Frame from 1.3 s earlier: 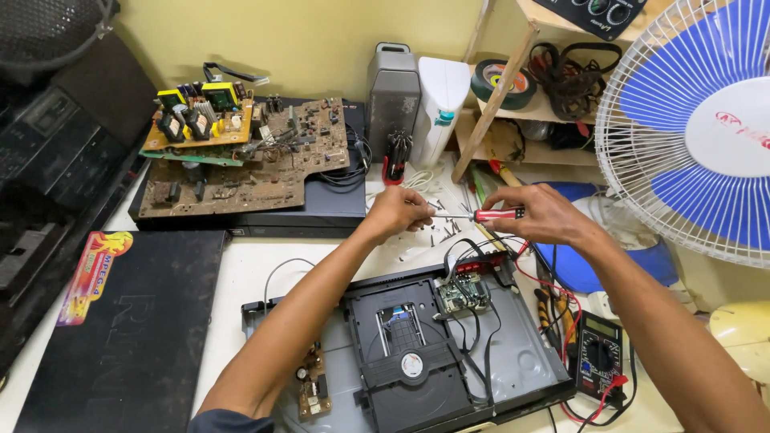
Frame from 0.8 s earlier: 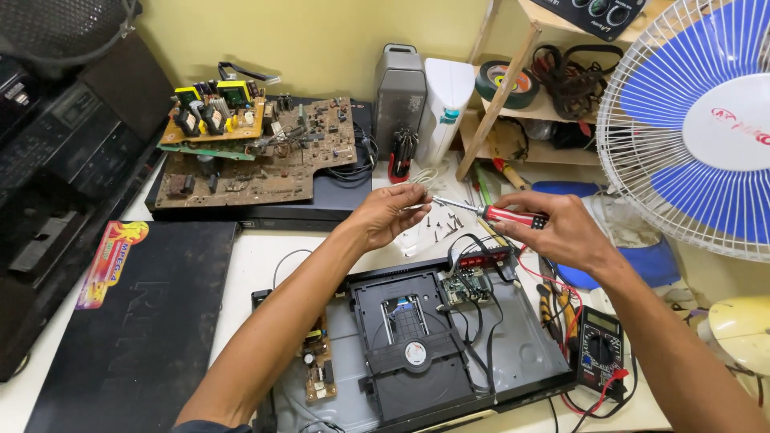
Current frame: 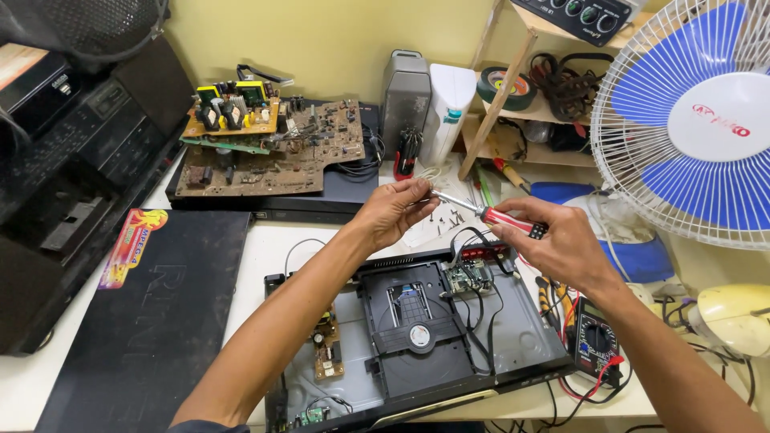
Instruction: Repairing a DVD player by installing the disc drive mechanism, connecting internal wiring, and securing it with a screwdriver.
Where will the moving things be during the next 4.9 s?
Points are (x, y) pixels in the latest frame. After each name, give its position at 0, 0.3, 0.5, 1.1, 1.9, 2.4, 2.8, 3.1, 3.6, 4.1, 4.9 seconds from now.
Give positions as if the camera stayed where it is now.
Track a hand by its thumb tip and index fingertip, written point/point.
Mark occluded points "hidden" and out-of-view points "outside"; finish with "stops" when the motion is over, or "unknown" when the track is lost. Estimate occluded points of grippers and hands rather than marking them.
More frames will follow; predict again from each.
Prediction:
red and black flag-pattern screwdriver: (492, 215) (490, 219) (488, 223) (479, 231) (434, 303) (391, 347) (375, 352) (374, 354) (370, 357) (357, 360) (368, 359)
small metal screw: (431, 191) (430, 191) (429, 190) (419, 198) (369, 319) (341, 387) hidden hidden hidden hidden hidden
left hand: (425, 180)/(431, 182) (423, 180)/(428, 182) (420, 180)/(425, 182) (415, 188)/(420, 190) (365, 312)/(376, 317) (345, 365)/(362, 340) (324, 396)/(363, 346) (318, 400)/(368, 352) (320, 394)/(368, 355) (318, 389)/(367, 345) (329, 394)/(363, 342)
right hand: (496, 232)/(495, 210) (495, 236)/(494, 215) (495, 241)/(496, 222) (487, 247)/(483, 227) (436, 315)/(439, 282) (393, 352)/(388, 337) (370, 363)/(372, 349) (371, 367)/(372, 354) (370, 371)/(378, 346) (351, 367)/(366, 348) (374, 371)/(374, 350)

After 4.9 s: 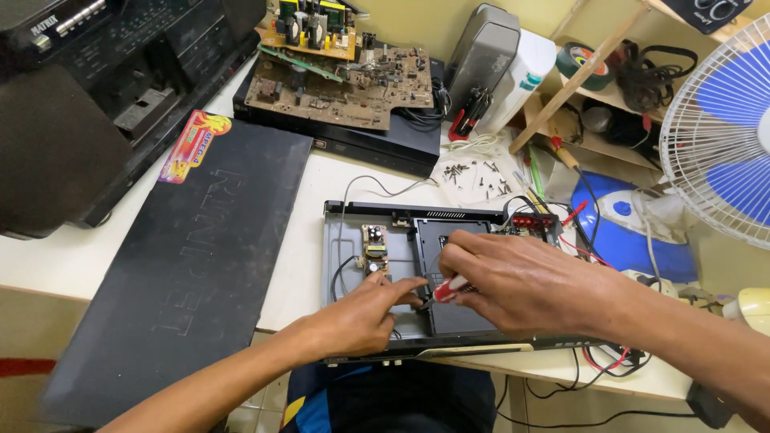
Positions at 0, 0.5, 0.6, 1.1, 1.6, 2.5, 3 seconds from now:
right hand: (455, 299)/(458, 280) (470, 304)/(465, 285) (441, 295)/(457, 280) (438, 294)/(455, 276) (440, 290)/(452, 269) (457, 294)/(454, 280) (486, 293)/(464, 287)

